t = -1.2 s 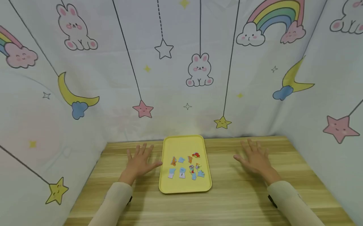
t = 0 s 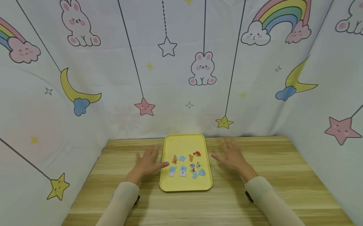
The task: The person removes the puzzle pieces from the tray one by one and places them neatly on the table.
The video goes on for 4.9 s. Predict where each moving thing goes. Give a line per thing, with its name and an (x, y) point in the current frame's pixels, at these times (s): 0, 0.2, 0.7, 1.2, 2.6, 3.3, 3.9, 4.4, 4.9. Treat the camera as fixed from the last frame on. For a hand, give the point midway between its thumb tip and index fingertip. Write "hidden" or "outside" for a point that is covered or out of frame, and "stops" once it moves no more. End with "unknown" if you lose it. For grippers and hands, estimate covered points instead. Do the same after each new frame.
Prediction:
yellow, white and blue cartoon puzzle piece: (200, 169) (200, 169) (200, 169) (200, 169) (200, 169) (201, 169) (207, 163) (212, 160) (221, 158)
left hand: (162, 153) (163, 154) (163, 163) (163, 167) stops
right hand: (212, 146) (207, 147) (198, 151) (194, 158) (195, 169) (196, 168) (201, 161) (205, 159) (215, 156)

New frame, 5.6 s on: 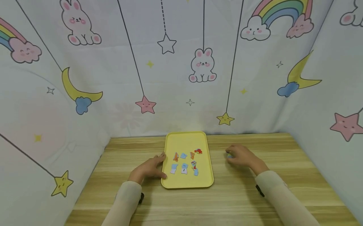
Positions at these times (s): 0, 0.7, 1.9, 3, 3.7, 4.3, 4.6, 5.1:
right hand: (223, 154) (226, 156) (218, 156) (198, 161) (190, 165) stops

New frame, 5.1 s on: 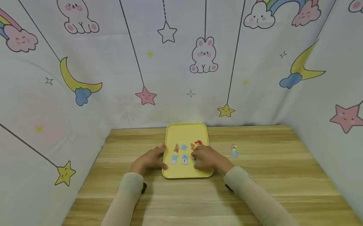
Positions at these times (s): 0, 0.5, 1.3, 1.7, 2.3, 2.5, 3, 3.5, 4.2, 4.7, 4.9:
blue cartoon puzzle piece with red middle: (196, 159) (196, 159) (198, 157) (201, 154) (208, 150) (210, 150) (215, 149) (219, 149) (223, 148) stops
right hand: (190, 159) (190, 159) (193, 156) (196, 154) (202, 149) (204, 150) (209, 150) (212, 148) (217, 148) stops

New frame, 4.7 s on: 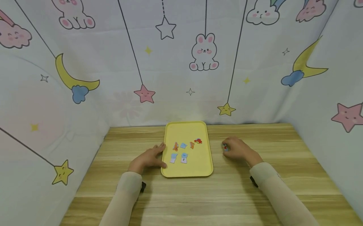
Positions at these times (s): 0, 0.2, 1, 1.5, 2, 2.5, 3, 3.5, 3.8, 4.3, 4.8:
right hand: (219, 148) (220, 147) (217, 147) (212, 145) (205, 141) (198, 141) (194, 141) (193, 139) (193, 139) (195, 142) (196, 141)

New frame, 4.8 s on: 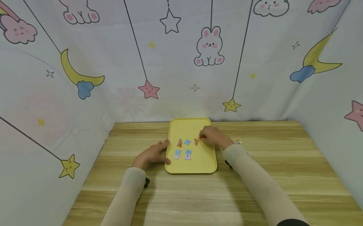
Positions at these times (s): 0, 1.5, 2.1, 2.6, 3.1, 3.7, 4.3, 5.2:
red puzzle piece: (202, 136) (217, 132) (225, 133) (232, 135) (240, 137) (246, 139) (247, 141) hidden
right hand: (201, 138) (212, 134) (218, 135) (225, 137) (233, 139) (239, 141) (240, 143) (237, 142)

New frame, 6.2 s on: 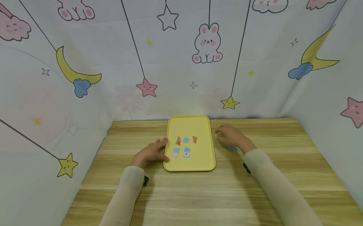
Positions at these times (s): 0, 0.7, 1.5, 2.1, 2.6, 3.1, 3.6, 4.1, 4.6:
right hand: (213, 134) (202, 133) (193, 136) (190, 137) (192, 140) (192, 140) (194, 140) (198, 139) (202, 138)

